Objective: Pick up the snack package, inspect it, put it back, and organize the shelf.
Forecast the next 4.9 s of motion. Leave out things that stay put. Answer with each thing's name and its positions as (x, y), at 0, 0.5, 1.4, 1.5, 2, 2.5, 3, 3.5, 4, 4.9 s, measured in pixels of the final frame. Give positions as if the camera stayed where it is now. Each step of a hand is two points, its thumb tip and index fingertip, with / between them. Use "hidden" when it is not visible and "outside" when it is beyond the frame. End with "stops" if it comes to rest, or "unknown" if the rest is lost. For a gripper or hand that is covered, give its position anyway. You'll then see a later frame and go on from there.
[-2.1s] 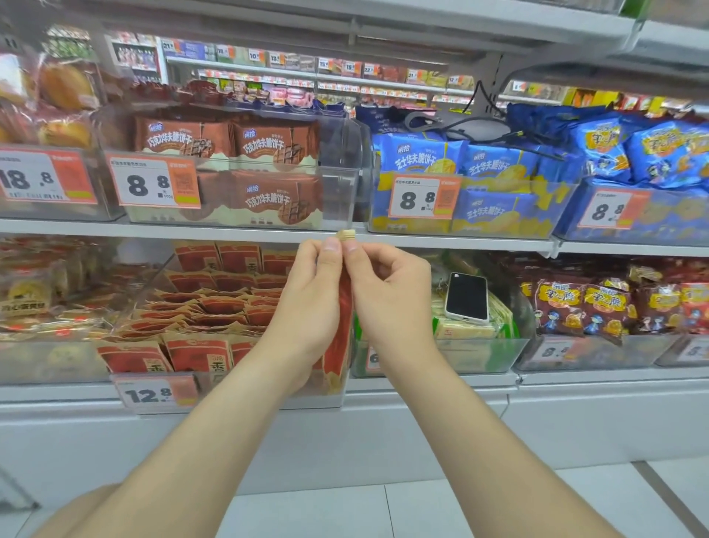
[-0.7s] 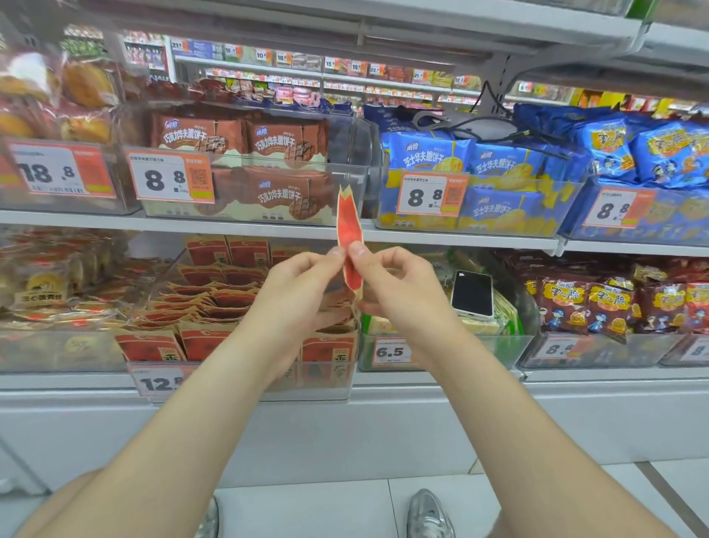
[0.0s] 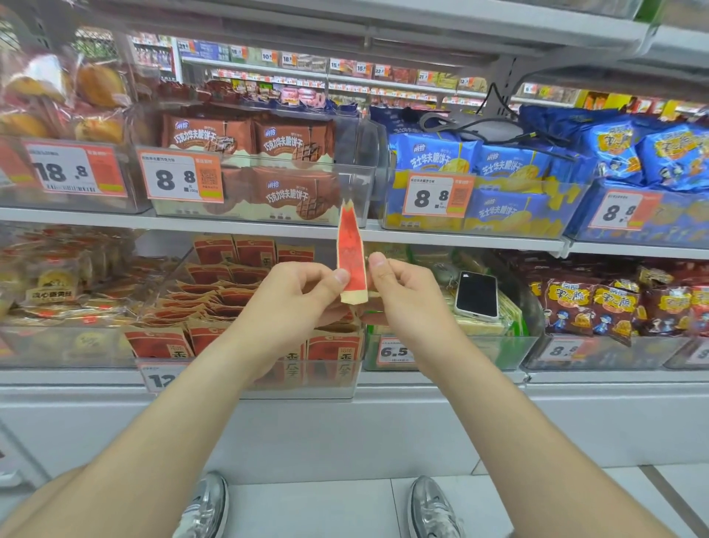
red and tan sunflower seed packet: (351, 255) (347, 255) (322, 306) (326, 319) (346, 337) (349, 339) (364, 348) (322, 290) (341, 255) (350, 248)
left hand: (343, 272)/(357, 294) (344, 271)/(359, 293) (307, 264)/(333, 286) (311, 273)/(328, 284) (328, 286)/(345, 288) (366, 287)/(341, 292) (354, 285)/(359, 299) (294, 247)/(284, 256) (323, 272)/(326, 269) (331, 273)/(332, 298)
right hand: (371, 253)/(349, 286) (350, 285)/(374, 258) (349, 345)/(354, 294) (342, 346)/(349, 307) (384, 288)/(367, 294) (376, 286)/(361, 292) (389, 276)/(385, 295) (349, 301)/(338, 308) (373, 267)/(355, 298) (378, 267)/(355, 282)

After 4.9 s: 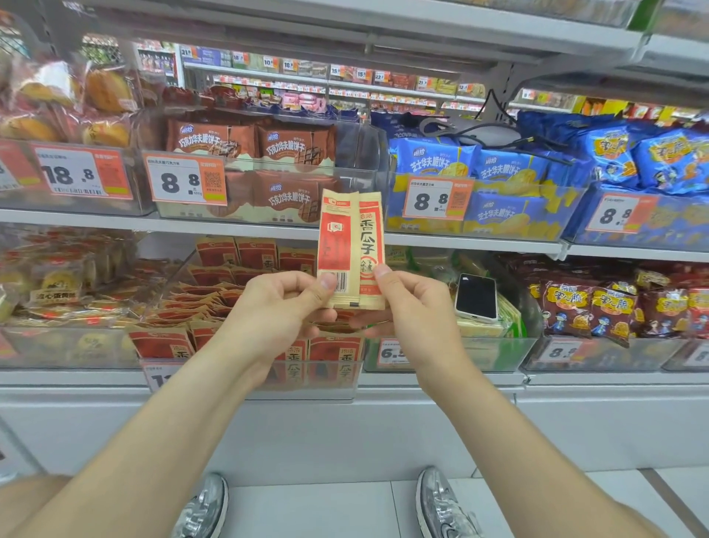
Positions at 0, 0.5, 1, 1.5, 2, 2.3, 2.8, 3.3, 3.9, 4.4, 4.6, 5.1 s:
red and tan sunflower seed packet: (351, 250) (352, 264) (354, 271) (361, 271) (351, 261) (346, 257) (343, 285) (341, 327) (348, 330) (320, 327) (323, 316) (353, 325)
left hand: (333, 274)/(333, 299) (356, 288)/(324, 288) (350, 299)/(340, 311) (347, 295)/(350, 310) (347, 274)/(340, 283) (353, 283)/(333, 281) (355, 283)/(326, 273) (351, 278)/(348, 295) (360, 279)/(359, 298) (330, 266)/(334, 303) (331, 279)/(305, 271) (362, 303)/(330, 274)
right hand: (379, 268)/(357, 283) (365, 279)/(369, 291) (358, 276)/(361, 271) (371, 274)/(368, 268) (367, 283)/(352, 261) (361, 286)/(342, 266) (346, 327)/(353, 284) (361, 285)/(348, 297) (378, 277)/(367, 289) (342, 302)/(341, 289) (356, 305)/(344, 293) (372, 283)/(356, 290)

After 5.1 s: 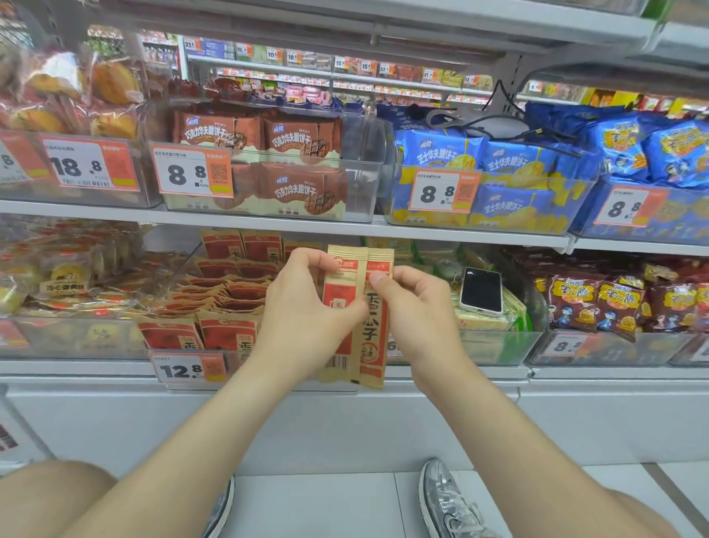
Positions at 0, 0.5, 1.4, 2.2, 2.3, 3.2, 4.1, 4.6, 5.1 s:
red and tan sunflower seed packet: (359, 316) (376, 314) (359, 315) (381, 296) (383, 290) (355, 251) (358, 284) (362, 298) (386, 278)
left hand: (368, 295)/(337, 265) (353, 278)/(362, 269) (334, 269)/(365, 280) (362, 293)/(382, 305) (365, 292)/(381, 296) (350, 283)/(353, 269) (353, 273)/(360, 277) (351, 271)/(365, 274) (370, 281)/(375, 263)
right hand: (378, 275)/(362, 282) (390, 261)/(378, 270) (370, 281)/(360, 268) (408, 258)/(408, 263) (410, 255)/(408, 257) (376, 280)/(375, 303) (384, 268)/(371, 284) (381, 272)/(378, 275) (381, 268)/(399, 283)

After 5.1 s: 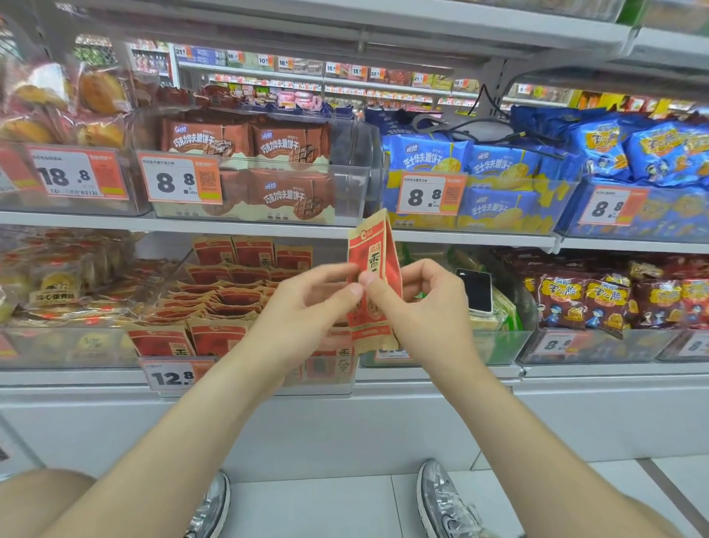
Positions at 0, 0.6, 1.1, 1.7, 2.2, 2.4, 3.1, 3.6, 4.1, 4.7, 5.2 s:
red and tan sunflower seed packet: (373, 281) (362, 268) (361, 265) (353, 274) (342, 277) (339, 285) (360, 267) (325, 269) (322, 277) (322, 269) hidden
row of sunflower seed packets: (334, 335) (334, 335) (334, 335) (334, 335) (334, 335) (334, 335) (334, 335) (334, 335) (334, 335) (334, 335) (330, 318)
left hand: (358, 284)/(363, 266) (359, 315)/(382, 261) (365, 307)/(367, 258) (348, 282)/(364, 291) (363, 280)/(336, 273) (370, 331)/(320, 281) (338, 279)/(346, 250) (328, 341)/(309, 285) (320, 336)/(302, 279) (311, 342)/(296, 288) (295, 344)/(290, 288)
right hand: (368, 271)/(387, 286) (365, 271)/(373, 270) (376, 264)/(367, 265) (367, 276)/(360, 272) (365, 274)/(351, 270) (362, 277)/(353, 288) (365, 269)/(367, 238) (345, 268)/(338, 268) (339, 269)/(334, 271) (333, 285)/(325, 289) (295, 289)/(322, 279)

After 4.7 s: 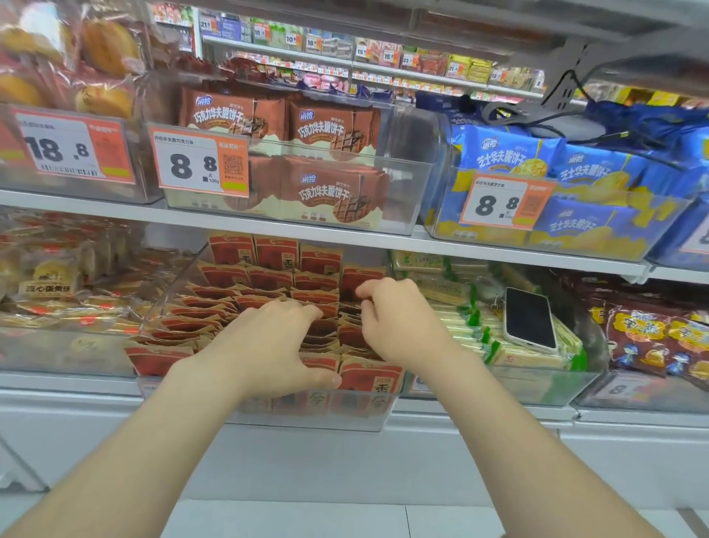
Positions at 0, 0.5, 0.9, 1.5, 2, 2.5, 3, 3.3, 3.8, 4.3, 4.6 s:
row of sunflower seed packets: (368, 355) (364, 341) (370, 341) (364, 317) (363, 323) (366, 314) stops
row of sunflower seed packets: (319, 338) (319, 338) (319, 338) (319, 338) (319, 338) (314, 318) (315, 312) (316, 314) (317, 314) (315, 320) (320, 293)
left hand: (346, 377)/(328, 303) (325, 375)/(320, 302) (328, 374)/(307, 327) (312, 355)/(318, 300) (317, 345)/(314, 318) (285, 359)/(280, 290) (265, 334)/(263, 276) (260, 323)/(276, 272) (255, 336)/(277, 276) (248, 327)/(260, 290) (243, 326)/(223, 297)
right hand: (372, 303)/(360, 305) (330, 307)/(357, 293) (348, 289)/(356, 289) (368, 379)/(348, 326) (378, 329)/(363, 311) (306, 364)/(310, 307) (296, 325)/(308, 269) (295, 300)/(311, 259) (298, 283)/(315, 251) (323, 305)/(306, 277) (280, 343)/(271, 268)

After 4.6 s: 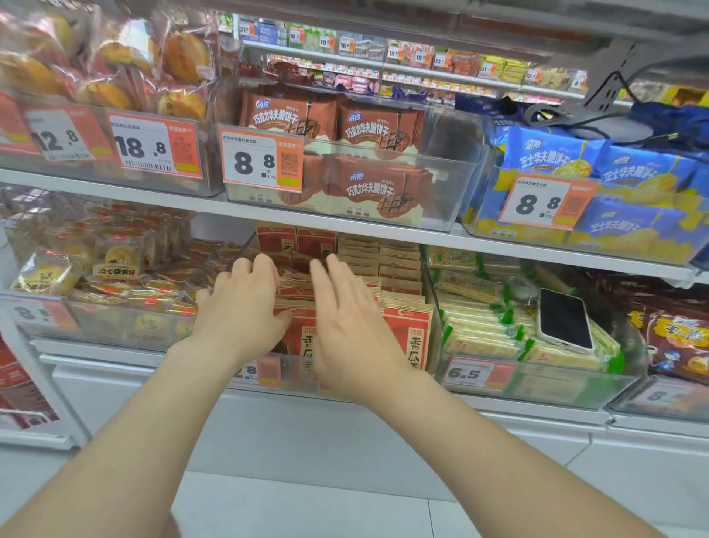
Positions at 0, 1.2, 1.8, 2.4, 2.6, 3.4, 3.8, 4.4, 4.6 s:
row of sunflower seed packets: (363, 283) (346, 306) (337, 294) stops
row of sunflower seed packets: (299, 305) (293, 302) (299, 311) (296, 323) (298, 316) (295, 305) stops
left hand: (291, 311)/(274, 284) (270, 329)/(296, 337) (294, 364)/(317, 365) (245, 343)/(256, 308) (240, 324)/(262, 301) (238, 315)/(259, 281) (260, 286)/(275, 249) (273, 277)/(260, 275) (252, 301)/(265, 281)
right hand: (325, 328)/(319, 258) (308, 288)/(325, 257) (377, 329)/(378, 275) (279, 265)/(308, 259) (272, 258)/(304, 256) (300, 282)/(315, 260) (328, 280)/(344, 270) (303, 297)/(297, 293) (295, 346)/(305, 355)

